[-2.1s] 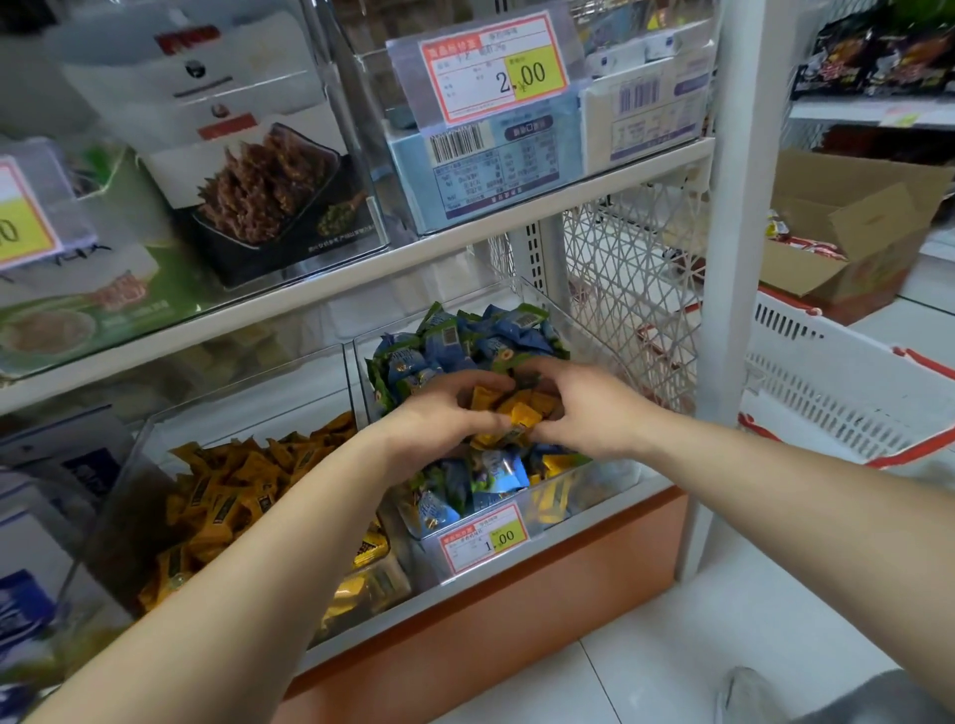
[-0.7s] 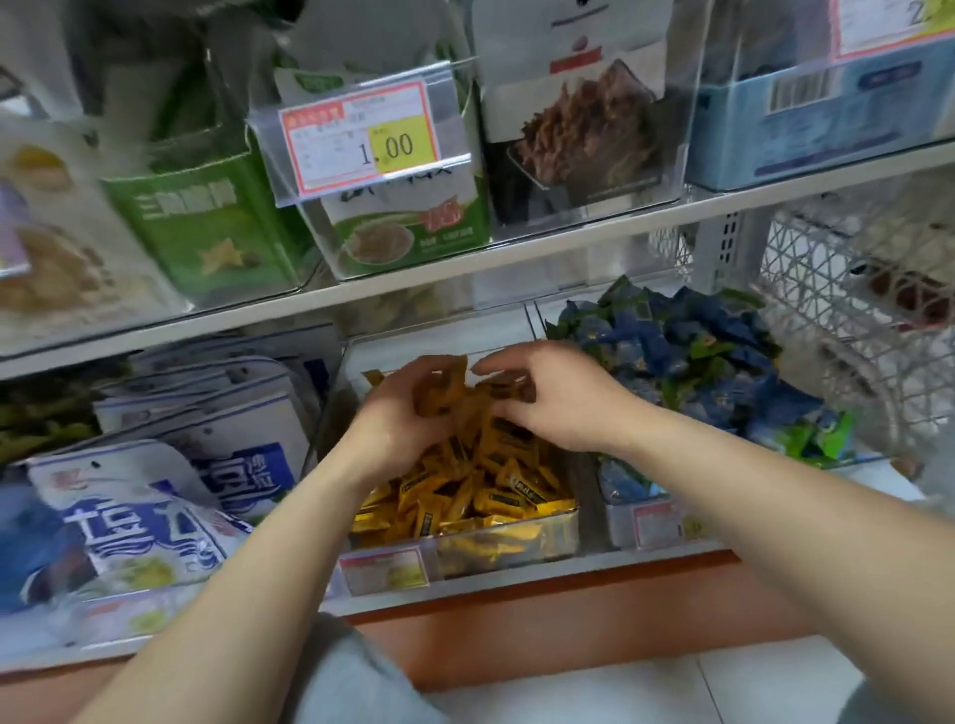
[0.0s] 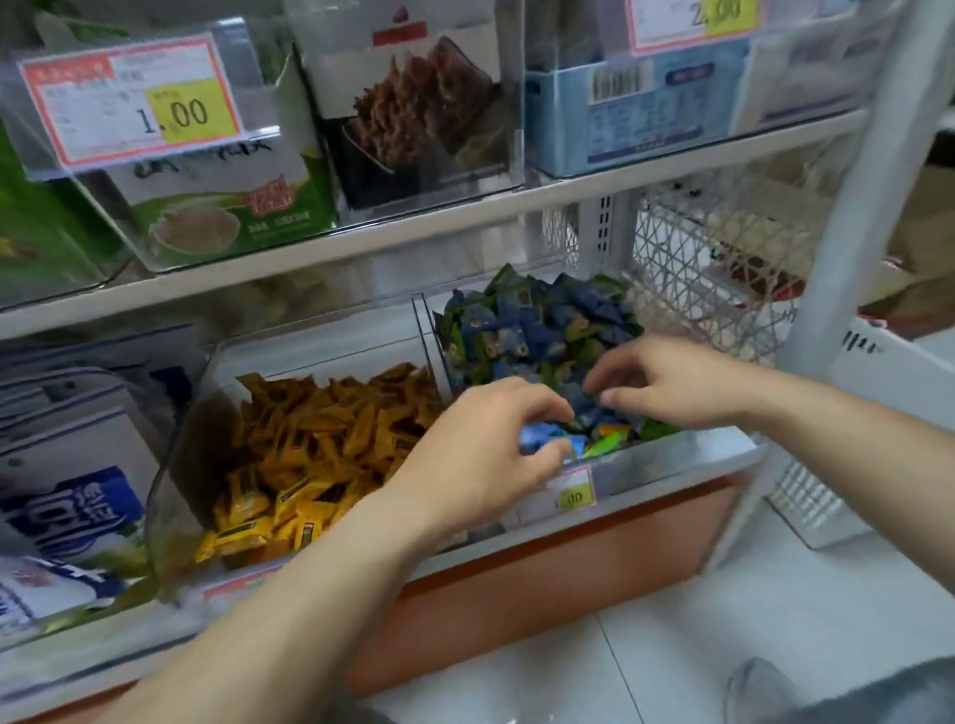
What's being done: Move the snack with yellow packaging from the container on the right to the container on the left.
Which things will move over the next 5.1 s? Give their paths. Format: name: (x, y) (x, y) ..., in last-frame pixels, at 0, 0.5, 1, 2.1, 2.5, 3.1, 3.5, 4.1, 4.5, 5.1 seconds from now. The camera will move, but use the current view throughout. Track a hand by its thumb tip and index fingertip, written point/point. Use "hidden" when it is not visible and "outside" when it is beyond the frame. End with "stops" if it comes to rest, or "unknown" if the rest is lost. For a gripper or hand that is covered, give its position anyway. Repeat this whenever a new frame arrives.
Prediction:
yellow snack packet: (610, 433) (602, 402) (593, 369) (527, 406) (525, 361) (555, 392) (551, 398) (495, 333) (448, 348) hidden
yellow snack packet: hidden hidden hidden (585, 446) (565, 343) (563, 425) (558, 429) (517, 354) (483, 331) hidden
yellow snack packet: hidden hidden hidden hidden (634, 469) (634, 469) (626, 464) (568, 362) (495, 360) hidden
left hand: (572, 436)/(574, 409) (609, 474)/(595, 446) (593, 373)/(590, 343) (543, 407)/(541, 390) (549, 349)/(547, 336) (567, 393)/(567, 373) (565, 398)/(565, 377) (503, 325)/(506, 305) (475, 325)/(479, 325) (405, 357)/(398, 328)
right hand: (596, 400)/(582, 399) (614, 442)/(610, 440) (599, 355)/(599, 345) (577, 461)/(566, 450) (573, 379)/(578, 352) (640, 498)/(618, 445) (635, 490)/(626, 457) (566, 374)/(559, 354) (478, 360)/(497, 346) (574, 343)/(558, 331)

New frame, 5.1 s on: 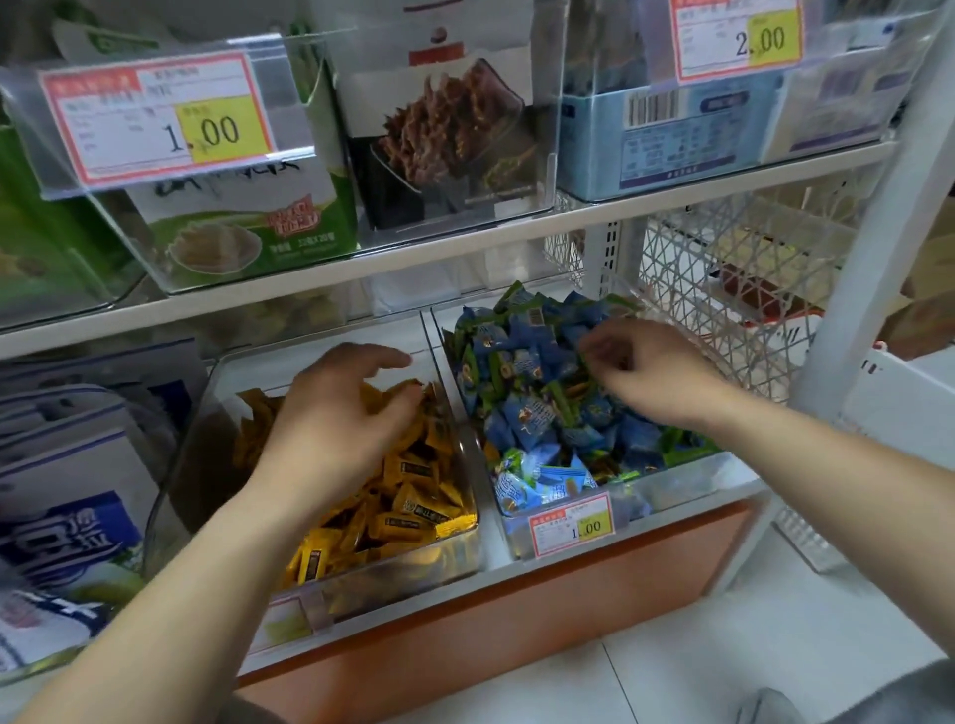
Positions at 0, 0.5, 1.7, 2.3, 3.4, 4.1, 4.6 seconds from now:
small bunch of yellow snack packets: hidden hidden (509, 471) (512, 391) hidden hidden hidden
yellow snack packet: hidden hidden hidden hidden hidden (517, 407) (462, 376)
left hand: (422, 380)/(412, 348) (501, 452)/(483, 386) (495, 474)/(482, 383) (521, 436)/(488, 340) (408, 398)/(378, 339) (488, 431)/(461, 374) (469, 377)/(468, 359)
right hand: (589, 364)/(574, 352) (566, 449)/(554, 429) (495, 509)/(491, 465) (510, 412)/(507, 361) (506, 441)/(494, 431) (509, 395)/(517, 386) (494, 422)/(480, 371)

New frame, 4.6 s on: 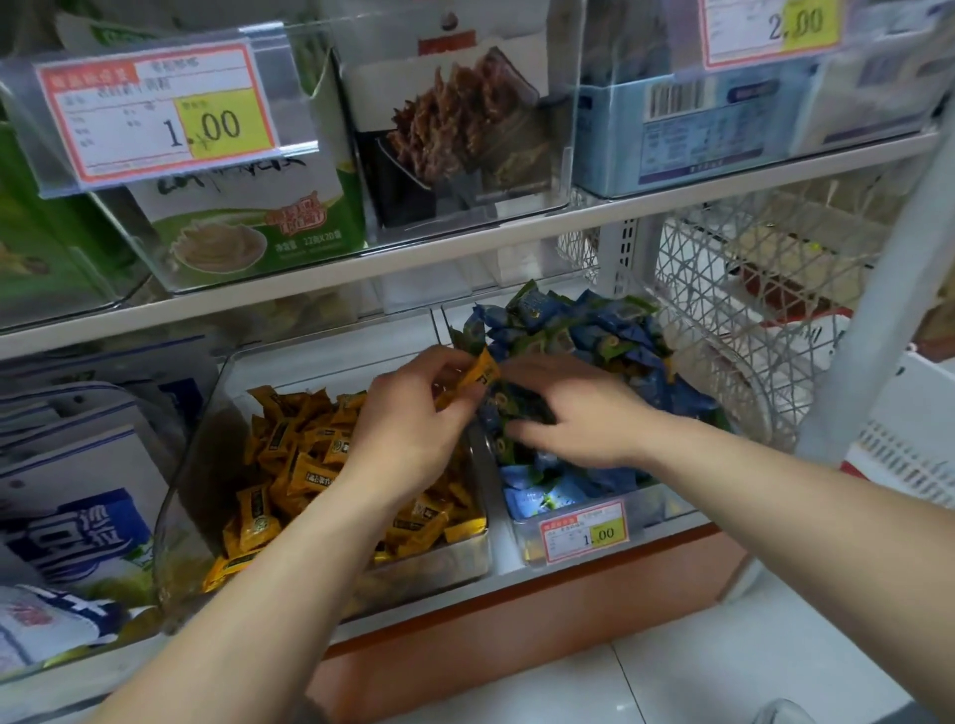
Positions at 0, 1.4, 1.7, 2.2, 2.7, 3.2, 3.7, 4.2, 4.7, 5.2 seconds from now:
yellow snack packet: (472, 376) (455, 392) (450, 385) (433, 385) (424, 387) (444, 371) (370, 368) hidden hidden hidden
pair of yellow snack packets: hidden (500, 410) (500, 410) (502, 401) (497, 394) (541, 345) (397, 409) hidden hidden hidden
left hand: (480, 378)/(478, 359) (460, 395)/(462, 386) (456, 385)/(457, 380) (438, 389)/(437, 381) (429, 398)/(425, 388) (445, 379)/(442, 367) (406, 350)/(385, 336) (503, 414)/(469, 366) (498, 434)/(457, 365) (494, 438)/(459, 364)
right hand: (504, 424)/(491, 371) (526, 410)/(522, 393) (543, 370)/(539, 359) (491, 430)/(488, 380) (498, 414)/(491, 387) (555, 354)/(564, 317) (410, 415)/(411, 385) (530, 371)/(517, 354) (503, 424)/(476, 377) (503, 431)/(488, 386)

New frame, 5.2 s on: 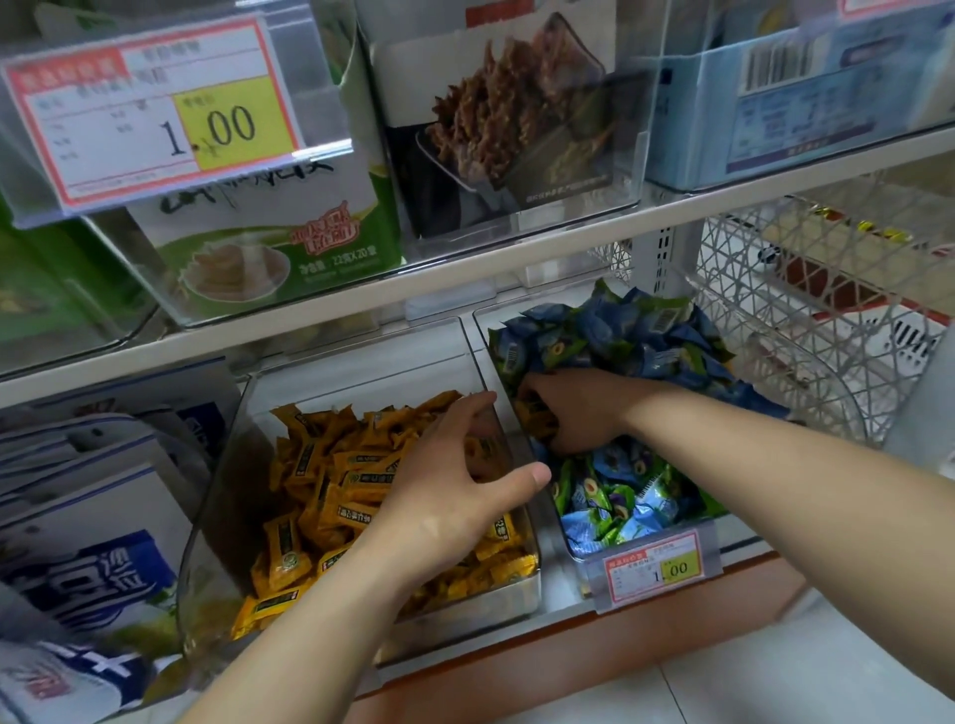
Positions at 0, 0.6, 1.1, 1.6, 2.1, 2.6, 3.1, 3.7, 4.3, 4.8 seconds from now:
small bunch of yellow snack packets: (536, 415) (547, 405) (596, 367) (454, 397) hidden hidden hidden hidden hidden hidden
small bunch of yellow snack packets: hidden hidden hidden hidden hidden hidden (594, 455) (594, 455) (590, 447) (637, 385)
left hand: (547, 470)/(499, 382) (547, 473)/(503, 386) (622, 397)/(578, 338) (486, 397)/(487, 351) (517, 428)/(489, 376) (550, 452)/(505, 384) (552, 455)/(506, 384) (551, 454)/(509, 385) (553, 454)/(511, 386) (579, 418)/(538, 356)
right hand: (544, 449)/(524, 398) (538, 441)/(530, 410) (585, 347)/(572, 351) (470, 374)/(463, 373) (541, 391)/(528, 370) (532, 473)/(528, 439) (584, 324)/(587, 320) (570, 406)/(554, 386) (593, 444)/(577, 448) (616, 351)/(611, 329)

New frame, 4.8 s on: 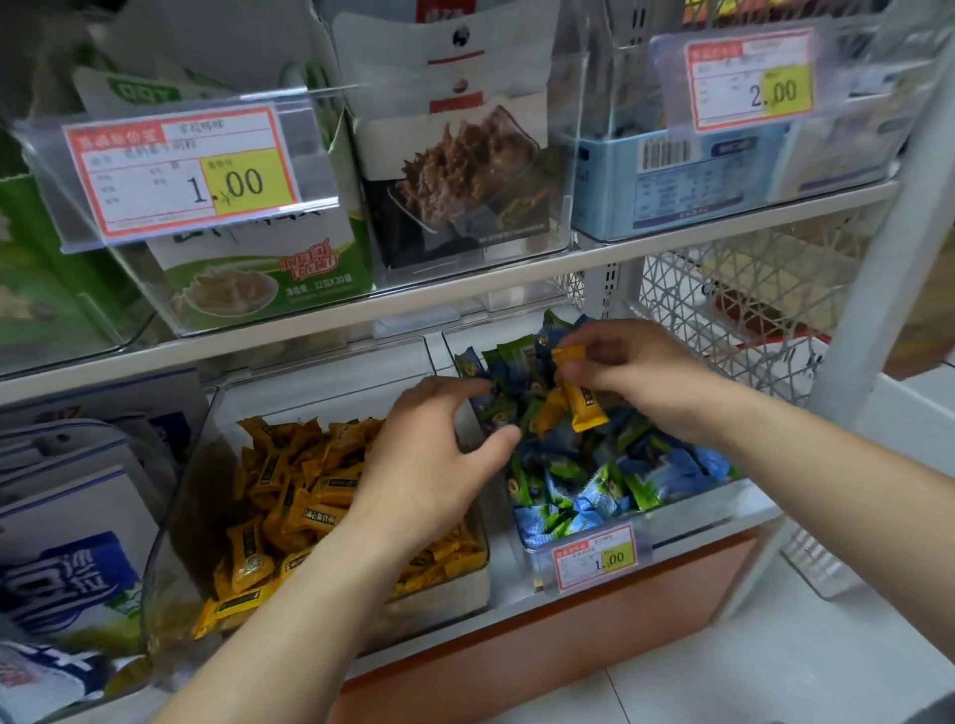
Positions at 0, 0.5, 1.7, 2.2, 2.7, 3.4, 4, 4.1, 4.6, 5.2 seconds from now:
small bunch of yellow snack packets: (570, 397) (531, 421) hidden hidden hidden hidden hidden hidden hidden hidden
small bunch of yellow snack packets: hidden hidden hidden hidden hidden (658, 396) (647, 396) (642, 403) (670, 351) (748, 352)
left hand: (522, 425)/(490, 372) (560, 408)/(539, 372) (502, 404)/(488, 355) (407, 424)/(401, 396) (689, 376)/(664, 345) (570, 405)/(558, 391) (659, 419)/(646, 404) (643, 424)/(645, 411) (671, 343)/(680, 329) (693, 316)/(690, 333)
right hand: (557, 369)/(553, 350) (539, 391)/(531, 385) (499, 390)/(509, 364) (634, 381)/(631, 369) (719, 388)/(701, 363) (714, 388)/(712, 371) (717, 390)/(709, 365) (717, 390)/(712, 366) (705, 361)/(691, 290) (718, 348)/(711, 315)

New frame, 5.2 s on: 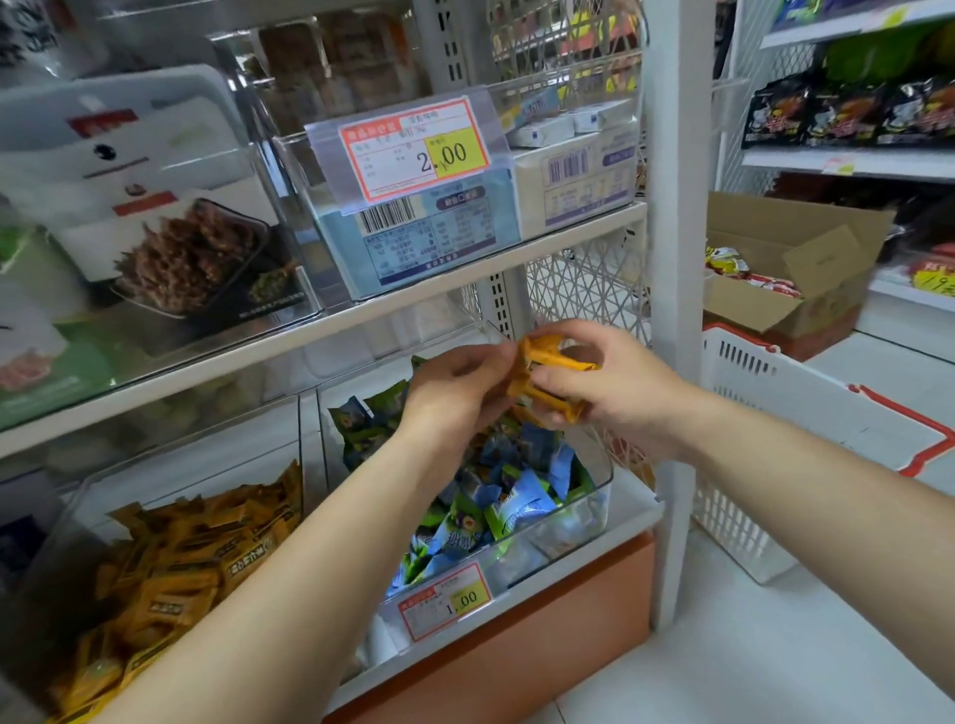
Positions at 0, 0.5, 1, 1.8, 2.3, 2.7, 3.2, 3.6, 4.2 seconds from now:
small bunch of yellow snack packets: (549, 376) (580, 363) (569, 351) (203, 519) hidden hidden hidden hidden hidden
yellow snack packet: hidden hidden (504, 387) (163, 527) hidden hidden hidden hidden hidden
yellow snack packet: hidden hidden hidden hidden hidden hidden hidden (501, 429) (477, 371)
left hand: (508, 346)/(517, 360) (545, 402)/(518, 403) (518, 395)/(505, 379) (170, 513)/(156, 468) (360, 492)/(371, 487) (517, 386)/(521, 383) (537, 431)/(516, 414) (496, 452)/(516, 429) (481, 388)/(483, 353)
right hand: (531, 374)/(524, 342) (561, 376)/(559, 340) (544, 364)/(544, 329) (181, 501)/(194, 448) (477, 386)/(467, 369) (560, 398)/(548, 379) (560, 398)/(549, 379) (552, 402)/(541, 382) (513, 364)/(508, 332)

